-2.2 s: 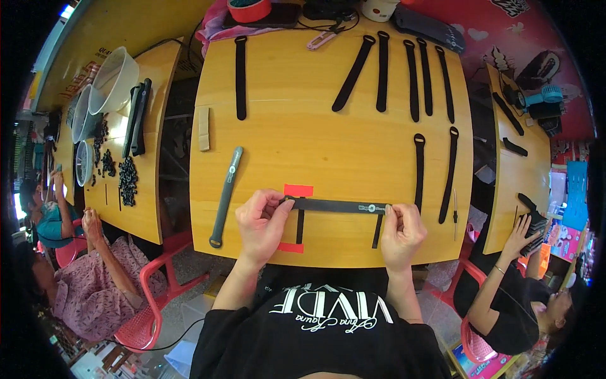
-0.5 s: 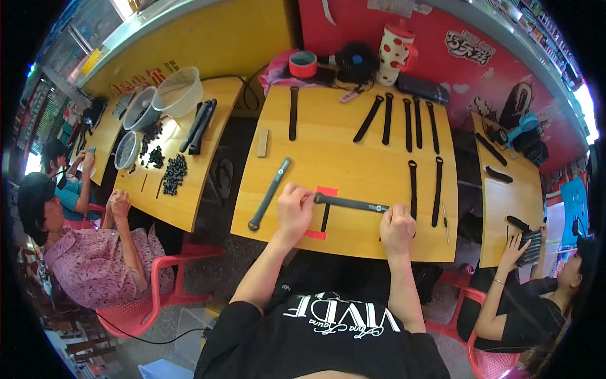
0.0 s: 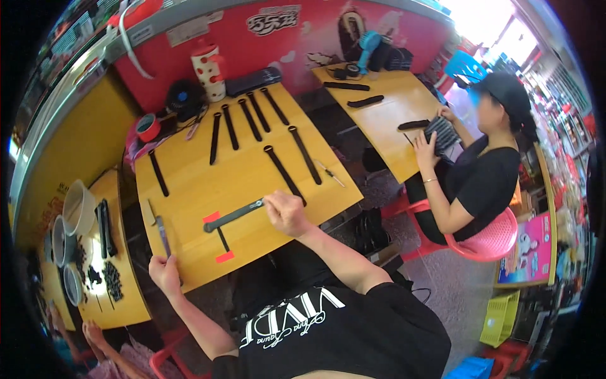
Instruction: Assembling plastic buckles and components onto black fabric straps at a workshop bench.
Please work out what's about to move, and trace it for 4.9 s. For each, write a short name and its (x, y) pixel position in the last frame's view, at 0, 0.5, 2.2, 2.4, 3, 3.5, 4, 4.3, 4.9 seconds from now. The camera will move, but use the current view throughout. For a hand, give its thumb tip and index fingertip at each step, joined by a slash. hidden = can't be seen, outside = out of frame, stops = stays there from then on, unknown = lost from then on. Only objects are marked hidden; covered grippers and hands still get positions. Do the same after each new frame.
black hook-and-loop strap with logo: (165, 241) (253, 246) (253, 248) (253, 247) (253, 243) (252, 239) stops
left hand: (172, 256)/(168, 264) (238, 274)/(230, 274) (216, 271)/(218, 269) (216, 272)/(218, 269) (218, 263)/(219, 266) (219, 260)/(220, 261) stops
right hand: (269, 202)/(268, 201) (260, 243)/(260, 243) (283, 232)/(286, 225) (282, 230)/(287, 224) (283, 225)/(287, 222) stops

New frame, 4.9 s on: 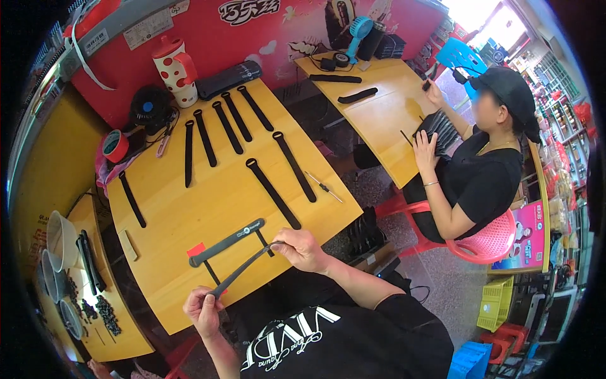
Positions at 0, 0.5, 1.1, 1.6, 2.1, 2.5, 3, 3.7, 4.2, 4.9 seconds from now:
black hook-and-loop strap with logo: (242, 267) (242, 267) (241, 267) (241, 266) (241, 267) (241, 266) (241, 266) (240, 267) (241, 263) (236, 255)
left hand: (210, 293)/(211, 294) (209, 293)/(211, 294) (209, 294)/(210, 293) (209, 293)/(209, 293) (209, 293)/(210, 293) (209, 294)/(210, 293) (209, 293)/(210, 294) (208, 294)/(209, 294) (209, 286)/(210, 287) (203, 274)/(196, 270)
right hand: (273, 247)/(277, 246) (272, 247)/(276, 246) (271, 248)/(276, 246) (271, 248)/(276, 246) (271, 248)/(275, 246) (270, 248)/(275, 245) (270, 248)/(275, 246) (270, 249)/(275, 246) (279, 243)/(278, 241) (277, 233)/(276, 229)

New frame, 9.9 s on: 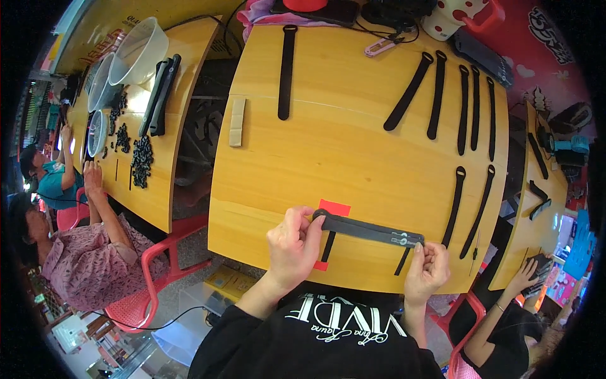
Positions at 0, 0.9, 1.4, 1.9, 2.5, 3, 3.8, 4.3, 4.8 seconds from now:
black hook-and-loop strap with logo: (455, 208) (455, 208) (455, 208) (455, 208) (458, 204) (370, 304) (357, 276) (365, 267) (366, 243)
left hand: (319, 217)/(312, 213) (320, 231)/(322, 222) (382, 256)/(395, 240) (384, 253)/(393, 236) (329, 303)/(337, 299) (359, 303)/(370, 240) (321, 259)/(328, 257) (316, 255)/(322, 252) (313, 236)/(315, 227)
right hand: (421, 245)/(424, 245) (418, 237)/(421, 237) (418, 232)/(426, 230) (420, 242)/(426, 240) (439, 237)/(449, 226) (408, 316)/(405, 321) (389, 299)/(390, 283) (417, 274)/(420, 269) (417, 253)/(421, 249)

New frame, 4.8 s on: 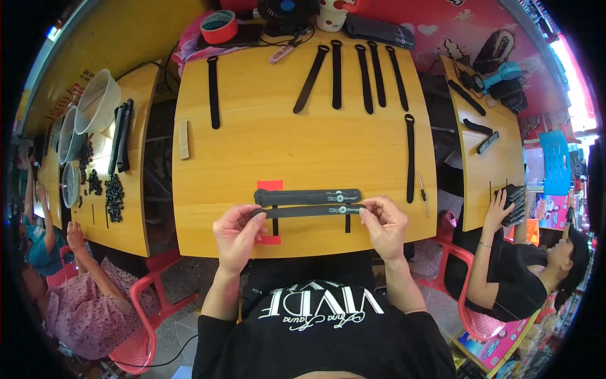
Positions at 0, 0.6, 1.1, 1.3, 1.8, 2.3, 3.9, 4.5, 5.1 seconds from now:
left hand: (262, 216)/(261, 209) (260, 213)/(258, 203) (260, 212)/(258, 204) (260, 211)/(258, 203) (259, 210)/(258, 203) (260, 211)/(259, 203) (262, 205)/(254, 195) (255, 201)/(251, 195) (287, 228)/(280, 208)
right hand: (362, 210)/(364, 204) (362, 204)/(363, 208) (361, 205)/(362, 208) (361, 204)/(363, 208) (361, 204)/(362, 207) (361, 204)/(362, 207) (366, 201)/(367, 204) (363, 197)/(364, 199) (319, 228)/(325, 208)

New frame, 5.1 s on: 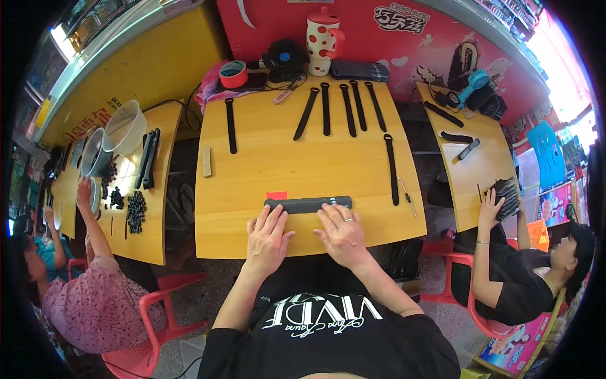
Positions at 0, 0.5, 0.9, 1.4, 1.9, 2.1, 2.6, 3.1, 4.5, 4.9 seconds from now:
black hook-and-loop strap with logo: (393, 170) (391, 163) (406, 169) (322, 262) (313, 241) (309, 231) (307, 220) stops
left hand: (291, 234)/(285, 215) (288, 229)/(283, 215) (307, 236)/(306, 220) (319, 271)/(323, 255) (289, 248)/(289, 246) (274, 235)/(276, 236) (269, 223)/(270, 222) stops
right hand: (318, 233)/(322, 214) (386, 201)/(393, 189) (405, 203)/(406, 193) (364, 254)/(360, 254) (355, 235)/(356, 231) (357, 228)/(358, 225) (356, 221)/(355, 216) (354, 218)/(356, 211) stops

